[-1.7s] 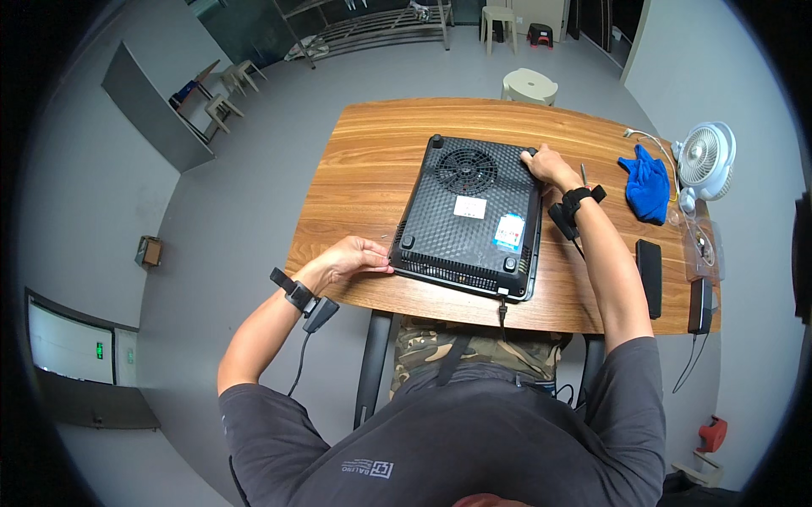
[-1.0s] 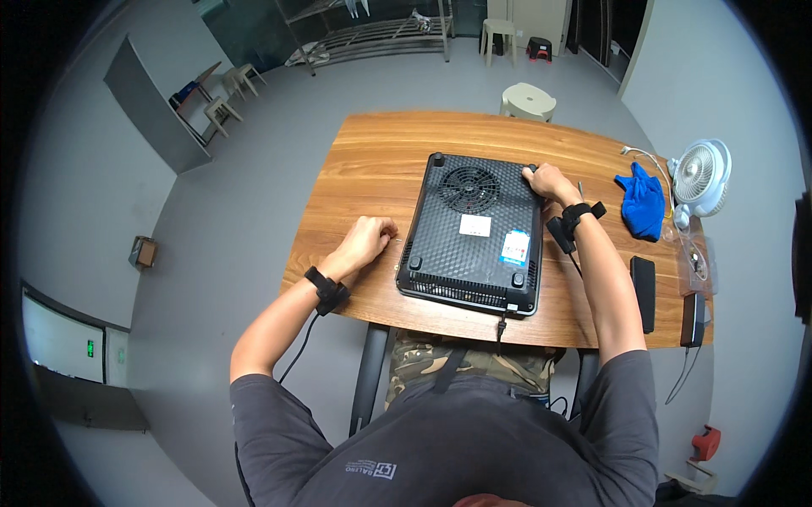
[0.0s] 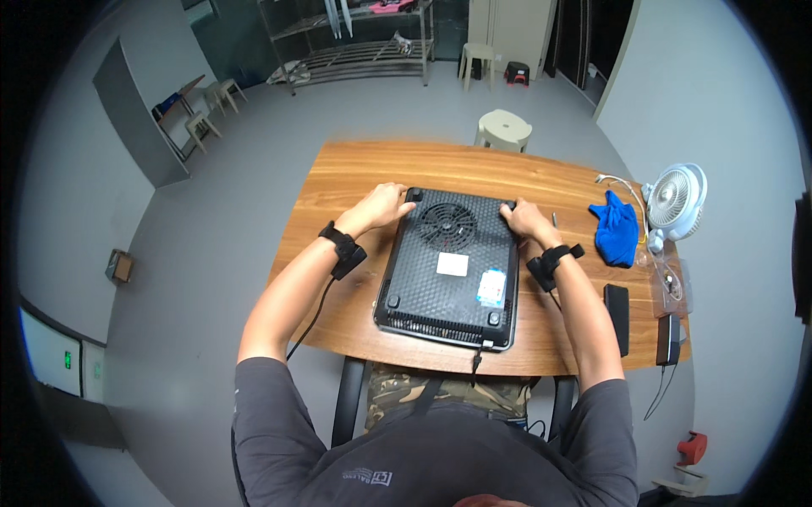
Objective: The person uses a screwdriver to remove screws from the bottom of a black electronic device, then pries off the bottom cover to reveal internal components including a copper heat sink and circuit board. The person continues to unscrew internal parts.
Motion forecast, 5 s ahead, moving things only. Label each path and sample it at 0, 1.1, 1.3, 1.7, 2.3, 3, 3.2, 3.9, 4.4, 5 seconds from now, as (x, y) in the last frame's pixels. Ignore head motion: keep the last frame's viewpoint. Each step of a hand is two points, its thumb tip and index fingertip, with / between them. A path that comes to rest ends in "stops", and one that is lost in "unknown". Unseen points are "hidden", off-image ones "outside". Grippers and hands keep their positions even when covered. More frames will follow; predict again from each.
black induction cooker with vented bottom cover: (450, 266) (461, 273) (465, 277) (466, 279) (467, 280) stops
screwdriver with stars-and-stripes handle: (556, 227) (556, 227) (556, 227) (556, 227) (556, 227) (556, 227) (556, 227) (558, 241) (494, 168) (390, 148)
left hand: (412, 207)/(402, 196) (429, 208)/(423, 197) (432, 210)/(426, 201) (434, 213)/(430, 204) (412, 209)/(422, 198) (414, 212)/(421, 206) (415, 214)/(421, 207) (412, 215)/(415, 211) (416, 211)/(416, 212) (419, 209)/(425, 207)
right hand: (500, 207)/(517, 207) (502, 214)/(525, 224) (486, 201)/(506, 206) (434, 216)/(450, 208) (418, 220)/(429, 202) (419, 221)/(424, 206) (419, 221)/(429, 207) (553, 258)/(572, 249) (516, 192)/(522, 186) (436, 186)/(447, 175)

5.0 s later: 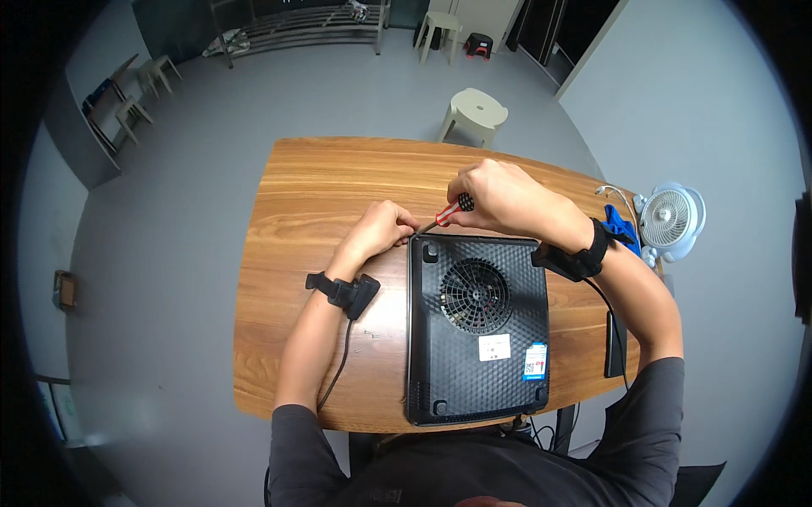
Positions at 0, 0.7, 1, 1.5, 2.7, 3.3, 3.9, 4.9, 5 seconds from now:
left hand: (413, 230)/(419, 225) (424, 231)/(431, 224) (425, 233)/(432, 226) (436, 235)/(437, 227) (446, 234)/(441, 216) (445, 233)/(448, 217) (449, 234)/(449, 219) (448, 232)/(437, 214) (445, 232)/(437, 214)
right hand: (457, 222)/(467, 203) (449, 217)/(465, 206) (449, 216)/(467, 207) (443, 218)/(465, 211) (450, 222)/(461, 203) (460, 227)/(466, 207) (470, 229)/(460, 204) (438, 225)/(462, 202) (437, 226)/(455, 199)

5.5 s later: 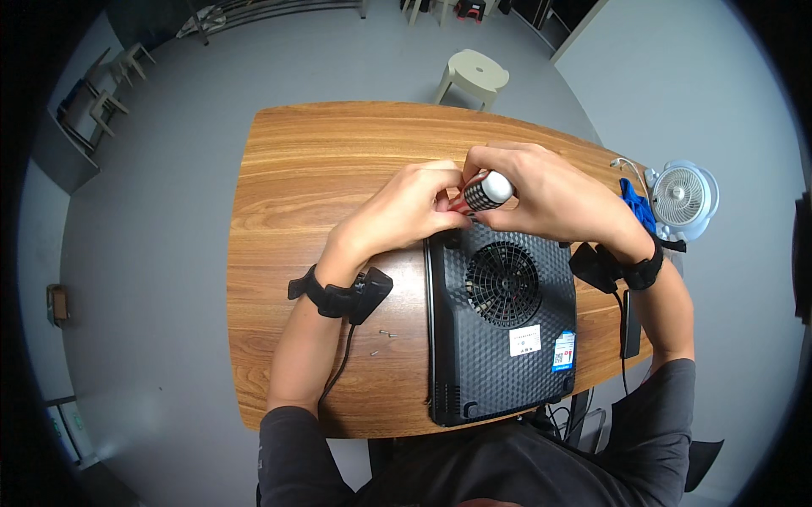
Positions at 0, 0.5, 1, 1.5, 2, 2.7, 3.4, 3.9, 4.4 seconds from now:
screwdriver with stars-and-stripes handle: (471, 198) (466, 195) (460, 187) (457, 167) (409, 185) (405, 213) (404, 204) stops
left hand: (467, 221)/(455, 198) (463, 216)/(462, 191) (463, 214)/(454, 192) (462, 192)/(442, 177) (415, 204)/(393, 201) (392, 209)/(368, 206) (405, 213)/(401, 219) stops
right hand: (475, 217)/(485, 181) (481, 214)/(479, 177) (465, 237)/(481, 203) (442, 252)/(453, 222) (444, 252)/(450, 227) (426, 244)/(441, 221) stops

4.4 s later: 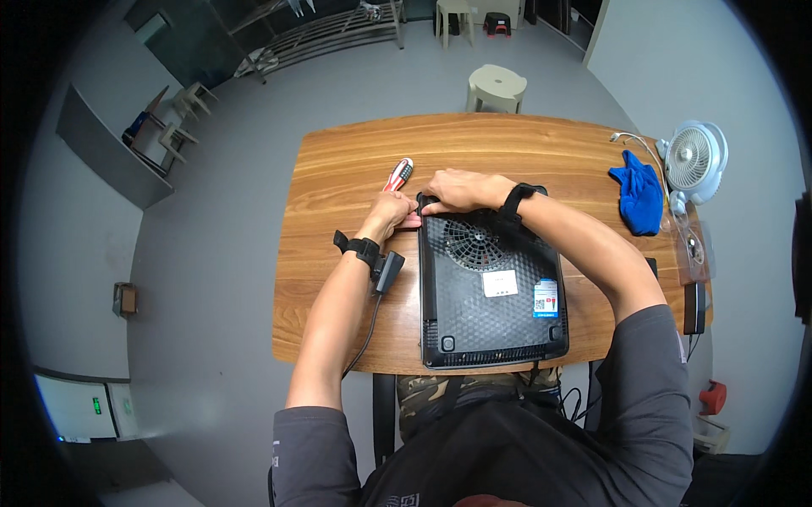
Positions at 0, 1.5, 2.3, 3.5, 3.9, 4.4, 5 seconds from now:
left hand: (415, 203)/(413, 205) (410, 202)/(411, 206) (414, 184)/(419, 186) (413, 183)/(420, 183) (417, 184)/(421, 184) stops

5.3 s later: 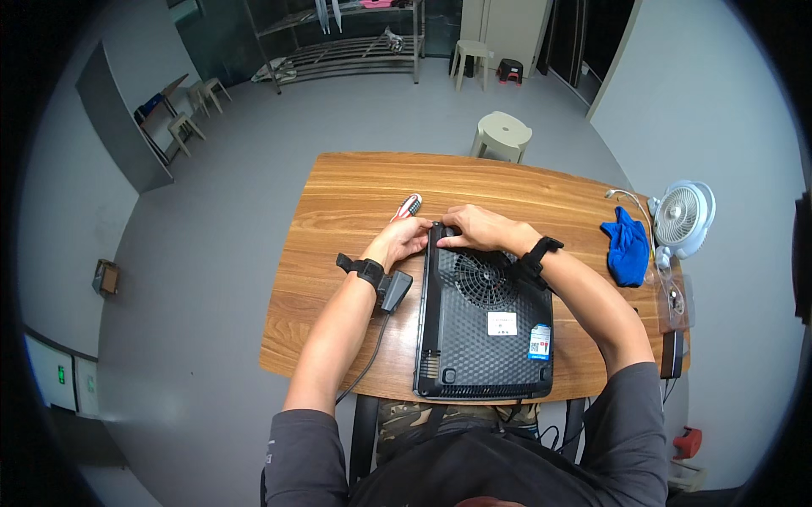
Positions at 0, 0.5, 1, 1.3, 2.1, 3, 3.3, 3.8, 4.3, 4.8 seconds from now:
left hand: (429, 224)/(433, 225) (431, 223)/(435, 224) (432, 221)/(438, 223) (432, 223)/(437, 227) (433, 221)/(436, 226) (436, 221)/(431, 225) (440, 215)/(435, 223) (445, 217)/(430, 218) (443, 225)/(422, 221) (440, 222)/(424, 225)

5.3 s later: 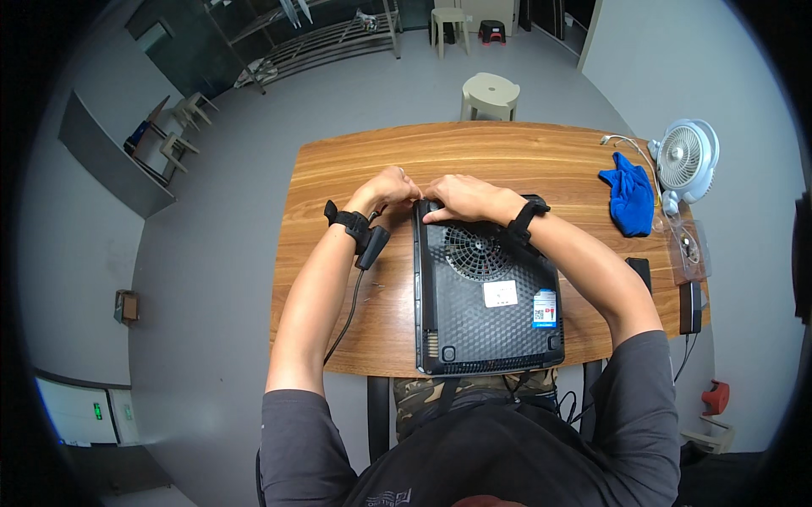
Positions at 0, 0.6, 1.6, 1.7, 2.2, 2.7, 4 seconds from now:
left hand: (414, 193)/(413, 198) (415, 192)/(420, 202) (419, 192)/(421, 200) (420, 192)/(423, 201) (424, 193)/(429, 201) stops
right hand: (426, 222)/(435, 205) (426, 219)/(438, 201) (426, 219)/(446, 199) (426, 219)/(447, 199) (429, 207)/(444, 197) (430, 195)/(432, 190) (426, 203)/(423, 197)

